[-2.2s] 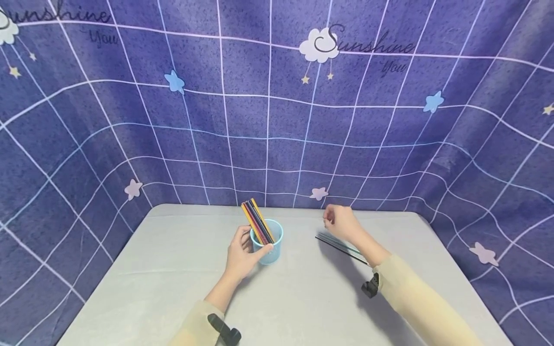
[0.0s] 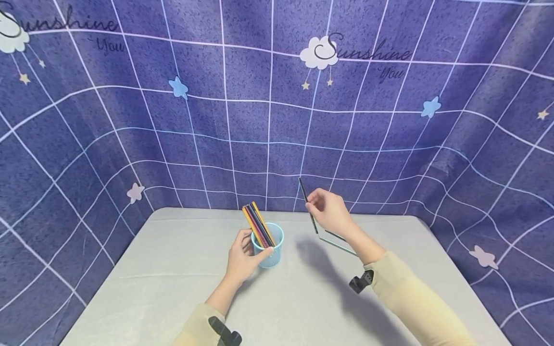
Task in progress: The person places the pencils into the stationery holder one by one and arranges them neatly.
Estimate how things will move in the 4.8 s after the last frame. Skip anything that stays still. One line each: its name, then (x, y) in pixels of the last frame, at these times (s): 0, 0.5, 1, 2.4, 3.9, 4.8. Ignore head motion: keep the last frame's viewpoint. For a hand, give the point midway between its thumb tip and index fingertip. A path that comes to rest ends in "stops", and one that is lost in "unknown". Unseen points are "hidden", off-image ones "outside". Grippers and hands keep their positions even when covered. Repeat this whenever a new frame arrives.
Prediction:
dark green pencil: (309, 206) (283, 204) (267, 222) (261, 231) stops
right hand: (301, 204) (277, 204) (262, 218) (254, 230) (296, 209) (330, 234)

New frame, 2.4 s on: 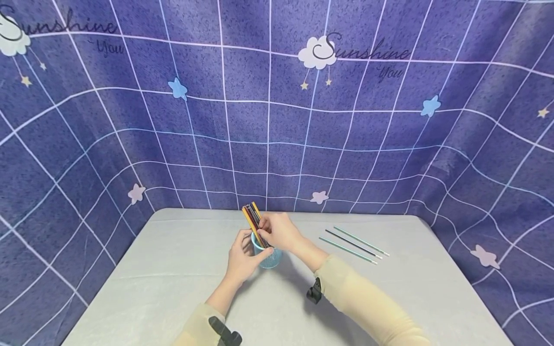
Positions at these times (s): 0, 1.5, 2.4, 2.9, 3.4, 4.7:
teal green pencil: (348, 251) (348, 251) (348, 251) (348, 251) (345, 249) (295, 200)
right hand: (254, 230) (295, 209) (330, 234) (334, 247) (333, 244) (289, 199)

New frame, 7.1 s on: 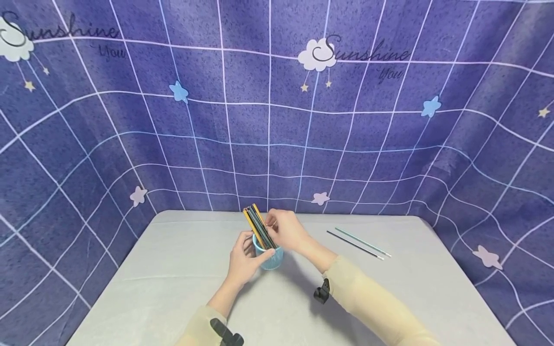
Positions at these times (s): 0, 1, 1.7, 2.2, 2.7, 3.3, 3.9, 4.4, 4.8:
navy blue pencil: (355, 245) (355, 245) (355, 245) (354, 244) (341, 223) (312, 201) (284, 197) (274, 222) (269, 228)
right hand: (262, 226) (330, 213) (342, 237) (342, 242) (330, 219) (305, 197) (279, 199) (269, 220) (263, 228)

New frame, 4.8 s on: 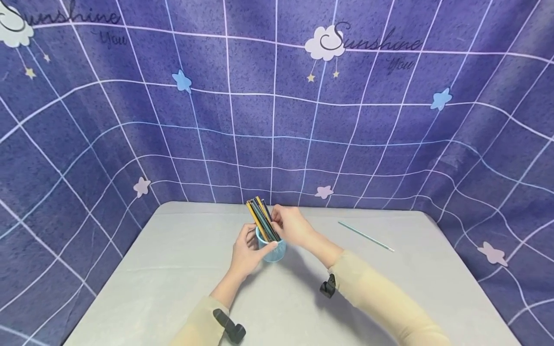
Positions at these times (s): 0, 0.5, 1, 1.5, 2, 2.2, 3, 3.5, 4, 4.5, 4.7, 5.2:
light teal pencil: (366, 236) (366, 236) (366, 236) (366, 236) (366, 236) (366, 236) (366, 236) (366, 236) (365, 237) (358, 231) (346, 221) (317, 201)
right hand: (267, 222) (265, 222) (264, 221) (287, 200) (315, 190) (325, 193) (349, 210) (353, 222) (353, 231) (347, 225) (336, 215) (309, 196)

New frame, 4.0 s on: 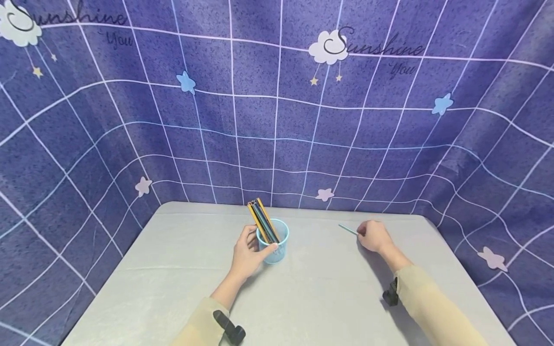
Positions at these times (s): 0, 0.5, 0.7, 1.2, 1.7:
light teal pencil: (365, 239) (359, 233) (347, 223) (319, 203) (290, 201)
right hand: (354, 233) (347, 227) (337, 217) (310, 198) (285, 198)

